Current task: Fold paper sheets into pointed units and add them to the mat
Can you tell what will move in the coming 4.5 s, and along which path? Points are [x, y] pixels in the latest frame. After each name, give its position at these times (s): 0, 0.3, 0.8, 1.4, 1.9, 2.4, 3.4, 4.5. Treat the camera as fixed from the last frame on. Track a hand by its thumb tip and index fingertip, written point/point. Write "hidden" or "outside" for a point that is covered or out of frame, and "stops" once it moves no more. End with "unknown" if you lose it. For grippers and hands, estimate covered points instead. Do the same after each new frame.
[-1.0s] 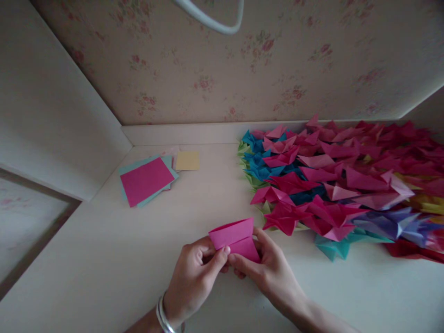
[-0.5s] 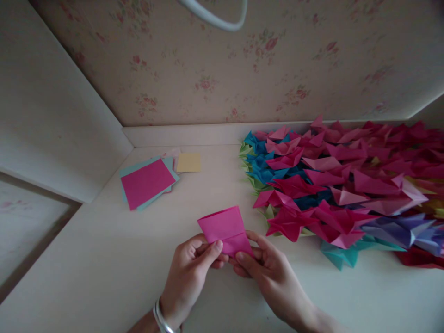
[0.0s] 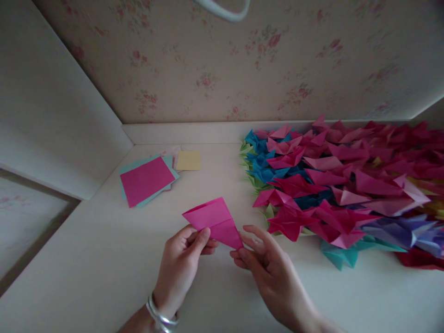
folded pink origami paper: [215, 222] [214, 218] [232, 238] [236, 232] [237, 229] [233, 229] [236, 230] [235, 235]
left hand: [211, 227]/[211, 238] [210, 226]/[209, 247] [212, 241]/[218, 224] [231, 261]/[232, 240] [223, 252]/[231, 248] [221, 242]/[215, 217] [216, 240]/[221, 230] [219, 246]/[221, 230]
right hand: [244, 246]/[241, 230] [244, 247]/[243, 230] [244, 265]/[235, 253] [252, 244]/[247, 256] [258, 241]/[253, 263] [251, 244]/[249, 249] [251, 242]/[252, 243] [249, 239]/[245, 239]

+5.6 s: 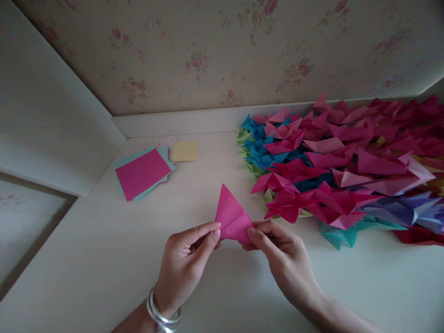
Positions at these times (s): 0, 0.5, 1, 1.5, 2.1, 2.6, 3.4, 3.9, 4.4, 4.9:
folded pink origami paper: [232, 219] [235, 221] [234, 220] [233, 219] [232, 222] [229, 225] [221, 218] [246, 258] [250, 281] [247, 277]
left hand: [219, 234]/[222, 226] [223, 240]/[228, 231] [225, 240]/[229, 229] [224, 241]/[230, 237] [222, 231]/[219, 218] [226, 234]/[231, 237] [217, 225]/[219, 228] [235, 247]/[238, 254] [243, 261]/[239, 284] [239, 250]/[240, 253]
right hand: [248, 227]/[248, 241] [250, 225]/[253, 242] [252, 224]/[254, 240] [251, 223]/[253, 241] [249, 231]/[256, 236] [246, 233]/[247, 224] [237, 235]/[237, 231] [237, 247]/[233, 229] [250, 225]/[242, 237] [255, 233]/[245, 229]

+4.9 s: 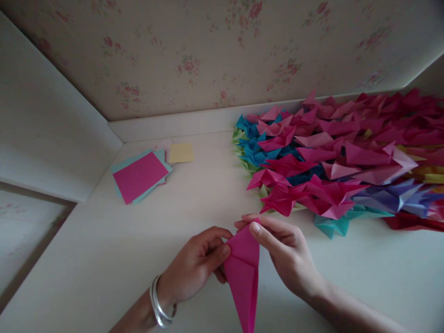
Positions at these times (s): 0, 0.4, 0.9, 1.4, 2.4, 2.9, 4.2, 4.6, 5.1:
folded pink origami paper: [243, 268] [236, 267] [238, 268] [235, 259] [230, 256] [230, 256] [227, 235] [234, 239] [240, 260]
left hand: [235, 244]/[237, 247] [230, 240]/[230, 258] [230, 240]/[229, 259] [225, 233]/[227, 249] [221, 229]/[223, 248] [220, 230]/[223, 248] [213, 220]/[223, 232] [220, 225]/[221, 245] [226, 232]/[236, 235]
right hand: [248, 226]/[240, 223] [248, 231]/[241, 226] [248, 228]/[242, 229] [263, 214]/[249, 219] [240, 260]/[227, 241] [240, 258]/[227, 241] [241, 242]/[240, 225] [241, 237]/[241, 221] [243, 249]/[242, 217]

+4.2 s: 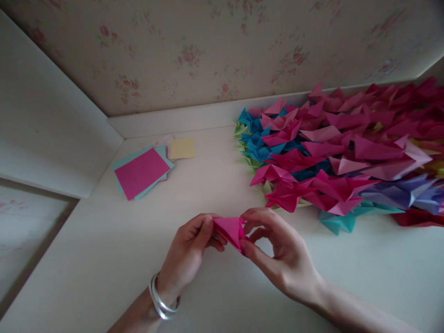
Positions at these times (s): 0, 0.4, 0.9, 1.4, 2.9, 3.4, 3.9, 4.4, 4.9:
folded pink origami paper: [231, 231] [237, 235] [244, 257] [255, 259] [235, 269] [235, 234] [235, 241] [231, 237] [228, 236]
left hand: [216, 217]/[226, 228] [223, 221]/[224, 242] [229, 228]/[240, 231] [235, 239]/[242, 229] [223, 231]/[226, 246] [223, 235]/[220, 209] [240, 269]/[235, 221] [230, 253]/[232, 224] [229, 260]/[230, 219]
right hand: [245, 239]/[243, 221] [245, 234]/[245, 217] [246, 245]/[245, 214] [252, 245]/[246, 218] [234, 237]/[236, 257] [249, 214]/[245, 230] [250, 216]/[241, 213] [246, 231]/[234, 220] [243, 241]/[234, 219]

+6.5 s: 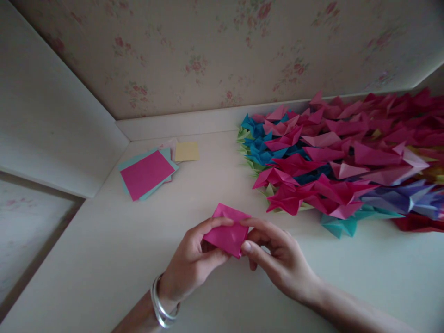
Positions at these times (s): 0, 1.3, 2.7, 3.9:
folded pink origami paper: [228, 231] [244, 236] [241, 249] [235, 253]
left hand: [235, 251]/[234, 225] [226, 237]/[231, 232] [238, 243]/[236, 221] [235, 238]/[234, 234]
right hand: [242, 245]/[235, 228] [255, 230]/[257, 245] [253, 232]/[269, 252] [245, 236]/[242, 241]

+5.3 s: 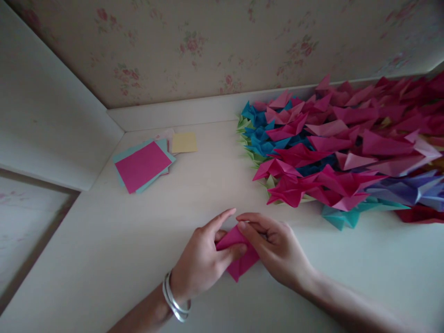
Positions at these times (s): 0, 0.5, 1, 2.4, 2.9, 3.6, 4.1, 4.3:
folded pink origami paper: [237, 252] [232, 240] [233, 244] [225, 232] [233, 247] [233, 244] [240, 249] [239, 242]
left hand: [246, 246]/[238, 210] [237, 228]/[240, 221] [230, 224]/[225, 238] [215, 210]/[228, 203] [233, 239]/[238, 233] [234, 236]/[239, 233] [225, 245]/[233, 227] [224, 237]/[231, 221]
right hand: [240, 224]/[233, 224] [234, 234]/[230, 223] [235, 234]/[228, 232] [245, 229]/[236, 228] [252, 233]/[241, 233] [253, 227]/[243, 229] [264, 231]/[257, 233] [262, 226]/[254, 226]

